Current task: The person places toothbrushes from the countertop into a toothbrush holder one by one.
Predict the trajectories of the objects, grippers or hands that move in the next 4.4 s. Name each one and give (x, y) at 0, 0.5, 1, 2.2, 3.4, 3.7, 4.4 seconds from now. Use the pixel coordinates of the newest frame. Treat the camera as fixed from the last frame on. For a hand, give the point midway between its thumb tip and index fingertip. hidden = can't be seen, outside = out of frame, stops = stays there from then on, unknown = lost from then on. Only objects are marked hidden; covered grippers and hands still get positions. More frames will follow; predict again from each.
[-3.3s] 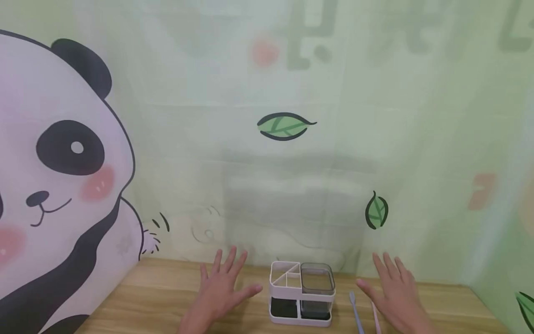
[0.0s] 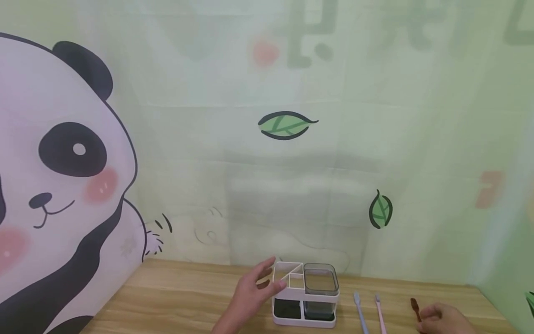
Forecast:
dark red toothbrush: hidden hidden hidden (406, 279) (354, 256) (337, 250) (313, 245)

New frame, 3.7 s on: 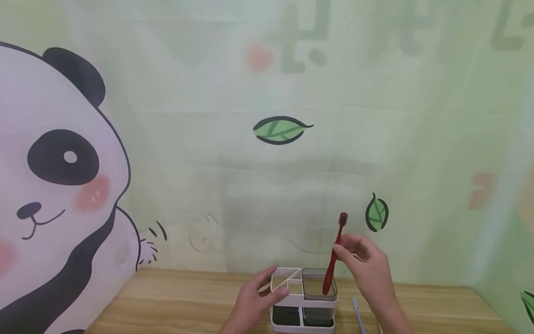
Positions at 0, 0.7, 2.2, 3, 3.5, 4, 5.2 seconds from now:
dark red toothbrush: (335, 254) (310, 250) (303, 259) (299, 265) (295, 269) (292, 274) (291, 283)
right hand: (328, 236) (306, 233) (298, 241) (293, 247) (289, 251) (286, 255) (284, 261)

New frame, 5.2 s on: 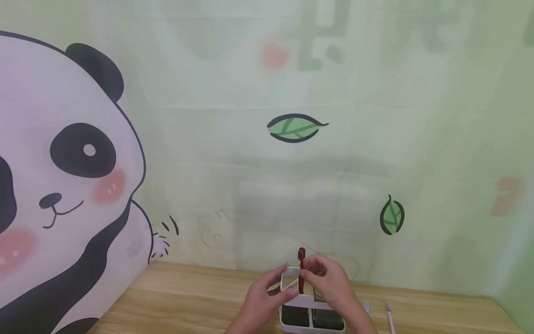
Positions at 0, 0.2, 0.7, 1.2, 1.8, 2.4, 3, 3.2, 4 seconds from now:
right hand: (295, 261) (295, 260) (295, 261) (304, 253) (327, 252) (349, 259) (362, 263) (365, 268) (379, 287)

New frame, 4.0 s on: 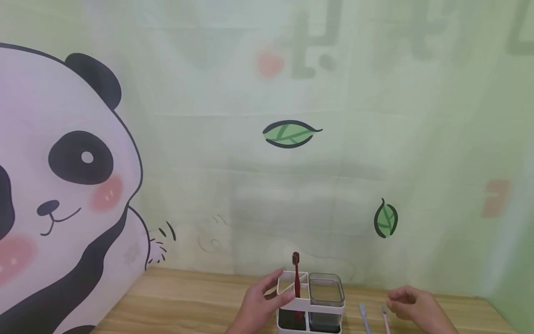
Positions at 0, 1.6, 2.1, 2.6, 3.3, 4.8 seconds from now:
pink toothbrush: (388, 327) (388, 328) (388, 329) (388, 321) (389, 309) (366, 283)
right hand: (374, 290) (373, 312) (372, 314) unknown

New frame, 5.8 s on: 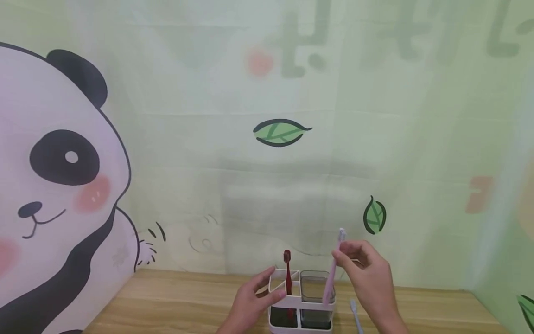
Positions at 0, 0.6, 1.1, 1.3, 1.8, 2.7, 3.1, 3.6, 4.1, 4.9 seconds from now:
pink toothbrush: (333, 267) (323, 263) (311, 259) (306, 264) (301, 273) (297, 286) stops
right hand: (328, 243) (320, 238) (310, 238) (305, 240) (298, 247) (292, 260) (292, 261) (292, 261) (293, 260) (323, 247)

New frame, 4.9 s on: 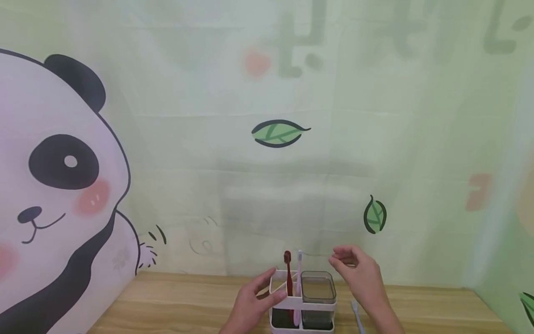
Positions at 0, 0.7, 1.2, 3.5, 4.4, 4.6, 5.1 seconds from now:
light blue toothbrush: (360, 323) (360, 323) (360, 323) hidden (365, 287) (362, 279) (347, 270)
right hand: (324, 247) (338, 254) (338, 261) unknown

